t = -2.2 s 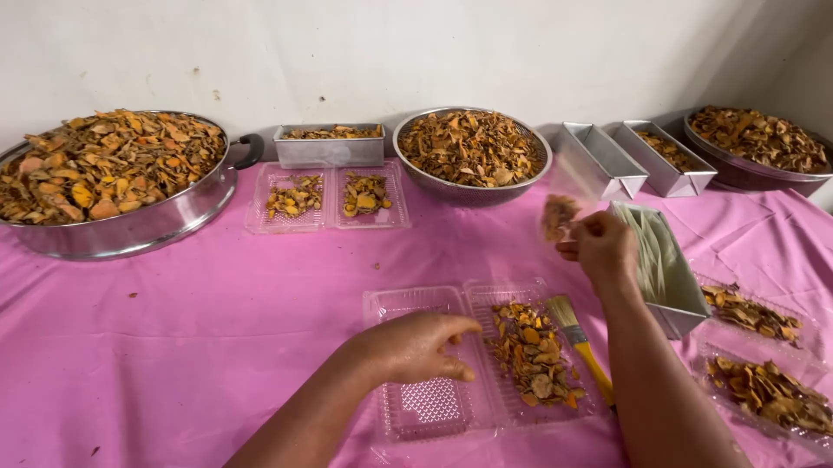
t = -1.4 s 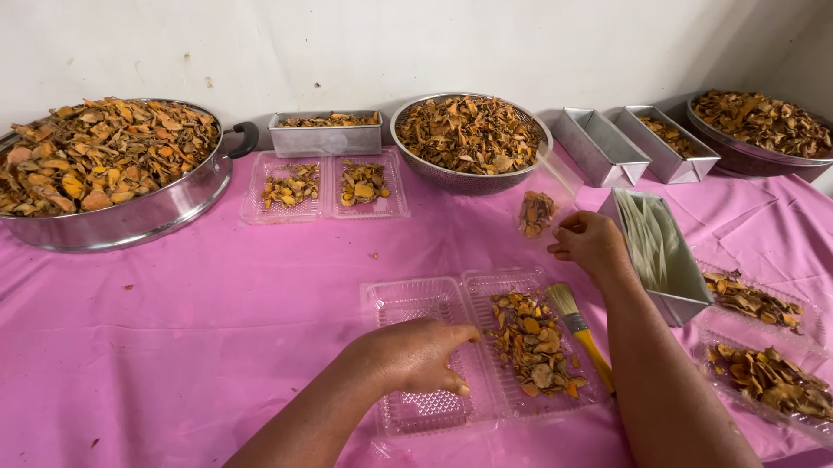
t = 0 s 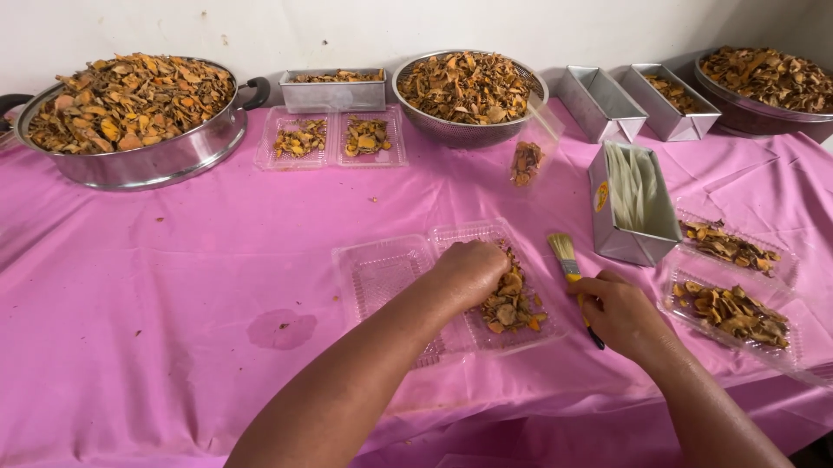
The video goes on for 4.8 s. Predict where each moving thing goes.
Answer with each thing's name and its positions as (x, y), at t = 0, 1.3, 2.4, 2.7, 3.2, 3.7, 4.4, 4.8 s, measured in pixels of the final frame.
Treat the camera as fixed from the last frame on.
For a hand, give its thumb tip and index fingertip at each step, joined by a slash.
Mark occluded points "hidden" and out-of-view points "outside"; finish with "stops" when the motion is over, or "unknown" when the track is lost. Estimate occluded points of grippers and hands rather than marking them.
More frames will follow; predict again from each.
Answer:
yellow-handled paintbrush: (575, 283) (623, 299) (584, 285) (587, 255) (600, 269) (629, 280) (588, 285) (573, 302)
small dark-edged turmeric slice: hidden hidden (466, 242) (468, 242) (393, 272) stops
left hand: (496, 285)/(491, 283) (466, 265)/(483, 264) (471, 252)/(471, 224) (466, 253)/(468, 218) (392, 273)/(404, 268) (494, 254)/(494, 269) (500, 269)/(494, 276) (493, 269)/(496, 274)
right hand: (587, 301)/(569, 293) (617, 308)/(619, 295) (582, 291)/(580, 279) (592, 263)/(588, 257) (613, 273)/(609, 264) (631, 286)/(629, 277) (583, 300)/(585, 284) (565, 323)/(571, 304)

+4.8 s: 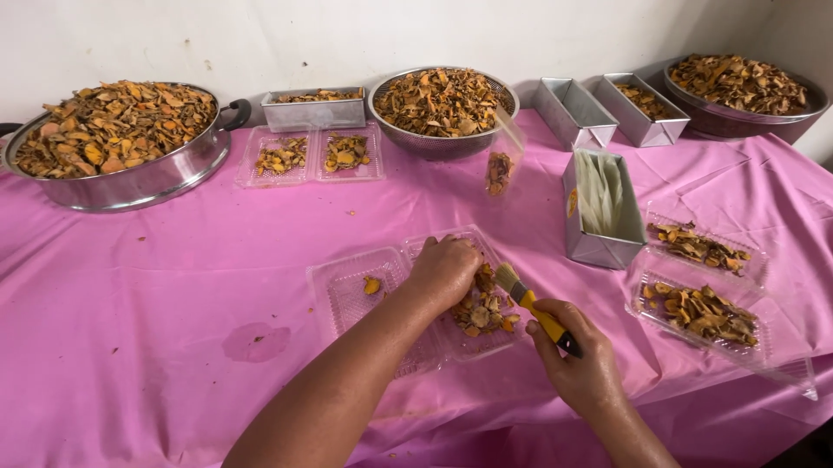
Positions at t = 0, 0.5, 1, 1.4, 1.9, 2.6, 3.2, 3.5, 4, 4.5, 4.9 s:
yellow-handled paintbrush: (535, 306) (563, 297) (477, 250) (504, 248) (490, 267) (501, 259) (491, 295) (493, 307) (541, 312) (546, 314) (506, 343)
clear plastic clamshell container: (420, 302) (420, 302) (421, 304) (425, 306) (421, 309) (417, 312) (412, 327) (411, 331) (413, 315) stops
left hand: (466, 277)/(469, 282) (393, 292)/(392, 258) (371, 309)/(374, 287) (373, 301)/(382, 290) (378, 291)/(383, 288) (374, 298)/(383, 296) (362, 295)/(381, 287) (376, 287)/(391, 285) (445, 354)/(441, 355) (427, 314)/(440, 326) (433, 307)/(440, 277)
right hand: (532, 327)/(537, 308) (566, 312)/(570, 297) (464, 256)/(470, 247) (498, 247)/(500, 246) (487, 269)/(486, 263) (490, 261)/(497, 257) (487, 295)/(484, 287) (484, 307)/(483, 300) (544, 310)/(543, 315) (546, 313)/(544, 313) (507, 341)/(505, 346)

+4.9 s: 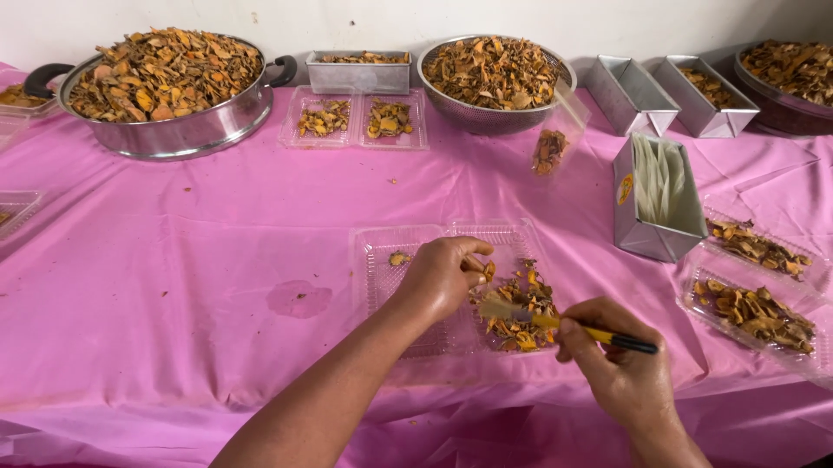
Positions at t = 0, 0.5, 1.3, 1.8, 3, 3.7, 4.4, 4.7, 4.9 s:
yellow-handled paintbrush: (562, 324) (614, 302) (665, 347) (577, 247) (518, 180) (518, 177) (526, 166) (517, 177) (518, 180)
small orange turmeric piece: (488, 270) (442, 239) (390, 236) stops
pale oval turmeric slice: hidden hidden hidden hidden hidden (439, 157) (419, 145) (408, 182) (366, 178)
left hand: (482, 281)/(491, 252) (439, 262)/(451, 250) (498, 370)/(494, 372) (468, 329)/(475, 329) (467, 265)/(473, 265) (454, 231)/(442, 226) (414, 208)/(418, 200) (407, 229)/(416, 222) (453, 280)/(447, 279)
right hand: (564, 322)/(561, 326) (623, 304)/(620, 302) (680, 352)/(667, 348) (582, 249)/(578, 248) (517, 159)/(514, 171) (520, 156)/(514, 169) (529, 154)/(523, 163) (515, 165)/(511, 171) (522, 166)/(518, 172)

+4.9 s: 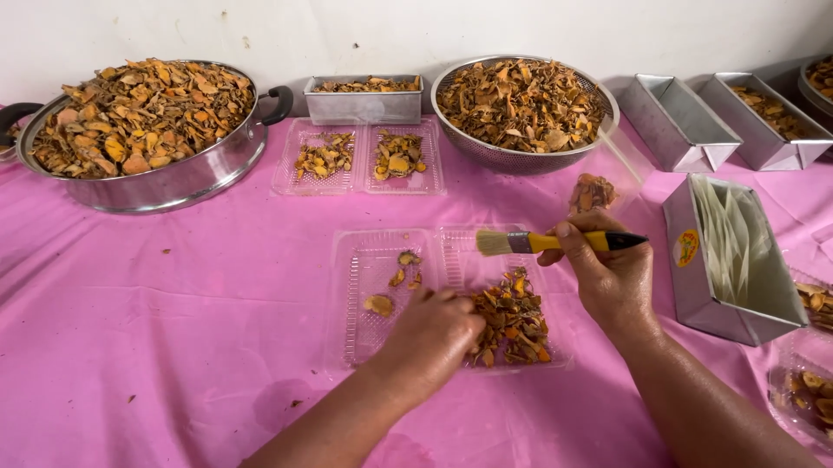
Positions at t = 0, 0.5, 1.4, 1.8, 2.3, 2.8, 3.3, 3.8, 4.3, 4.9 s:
yellow-handled paintbrush: (557, 242) (560, 239) (553, 242) (556, 243) (551, 250) (554, 235) (552, 244) (547, 250) (556, 247) (537, 271)
round tan turmeric slice: (469, 320) (457, 294) (422, 290) (401, 288) (401, 288) (401, 288) (401, 288) (401, 288) hidden hidden
left hand: (473, 352)/(466, 353) (457, 289)/(469, 286) (405, 260)/(403, 243) (484, 328)/(492, 324) (455, 268)/(460, 262) (449, 274)/(450, 261) (470, 337)/(474, 328) (465, 333)/(480, 326) (461, 294)/(472, 276) (450, 264)/(444, 244)
right hand: (561, 226)/(556, 231) (563, 221)/(556, 229) (555, 216)/(547, 230) (560, 220)/(552, 229) (570, 246)/(555, 250) (562, 221)/(549, 225) (550, 229)/(541, 233) (554, 230)/(543, 238) (565, 228)/(552, 237) (540, 257)/(530, 265)

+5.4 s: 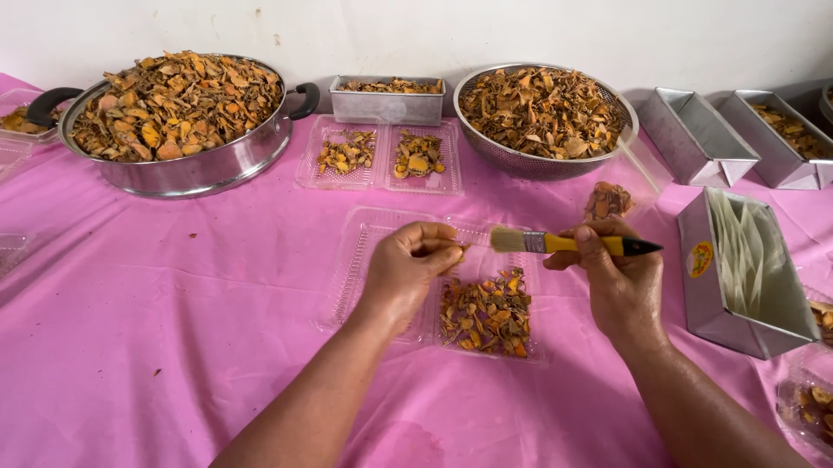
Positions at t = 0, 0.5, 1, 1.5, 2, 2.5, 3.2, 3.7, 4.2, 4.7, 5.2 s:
yellow-handled paintbrush: (570, 243) (567, 249) (572, 249) (563, 268) (562, 264) (558, 273) (572, 259) (575, 258) (576, 260) (563, 280) (575, 253)
long orange turmeric slice: hidden hidden hidden (456, 256) (455, 255) (452, 245) (440, 271) hidden hidden hidden hidden
left hand: (458, 255)/(453, 233) (439, 287)/(460, 286) (445, 306)/(456, 308) (462, 264)/(461, 253) (469, 261)/(468, 255) (443, 239)/(449, 237) (433, 268)/(434, 260) (461, 315)/(477, 314) (480, 315)/(488, 317) (465, 259)/(468, 252) (422, 253)/(429, 249)
right hand: (578, 224)/(562, 233) (576, 228)/(559, 236) (585, 219)/(568, 235) (568, 241)/(559, 258) (572, 246)/(557, 257) (557, 252)/(547, 260) (575, 238)/(569, 249) (579, 239)/(574, 248) (575, 240)/(571, 250) (566, 255)/(562, 270) (585, 225)/(572, 243)

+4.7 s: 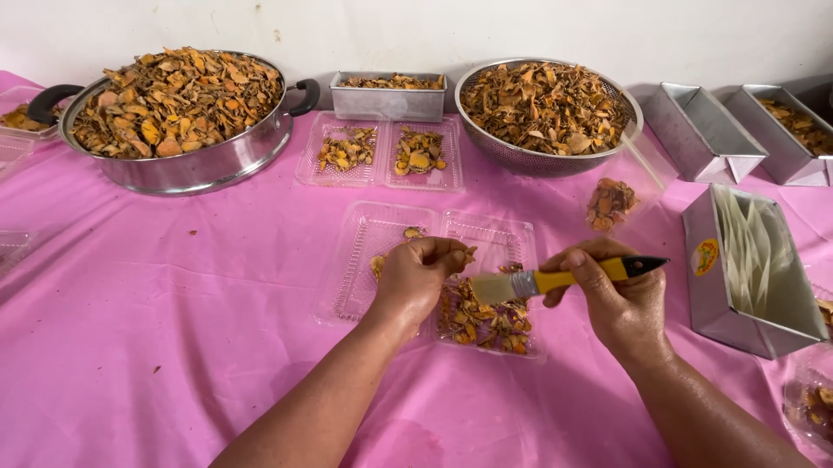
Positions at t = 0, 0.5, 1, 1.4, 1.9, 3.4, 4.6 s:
yellow-handled paintbrush: (564, 278) (576, 250) (572, 256) (572, 258) (571, 265) (580, 250) (558, 267)
left hand: (465, 256)/(468, 249) (422, 250)/(428, 246) (463, 298)/(480, 299) (463, 299)/(474, 301) (470, 257)/(473, 248) (400, 273)/(412, 256) (473, 264)/(469, 250)
right hand: (567, 252)/(563, 267) (586, 222)/(573, 240) (574, 234)/(568, 244) (573, 234)/(569, 246) (583, 243)/(567, 251) (592, 219)/(583, 236) (565, 242)/(555, 255)

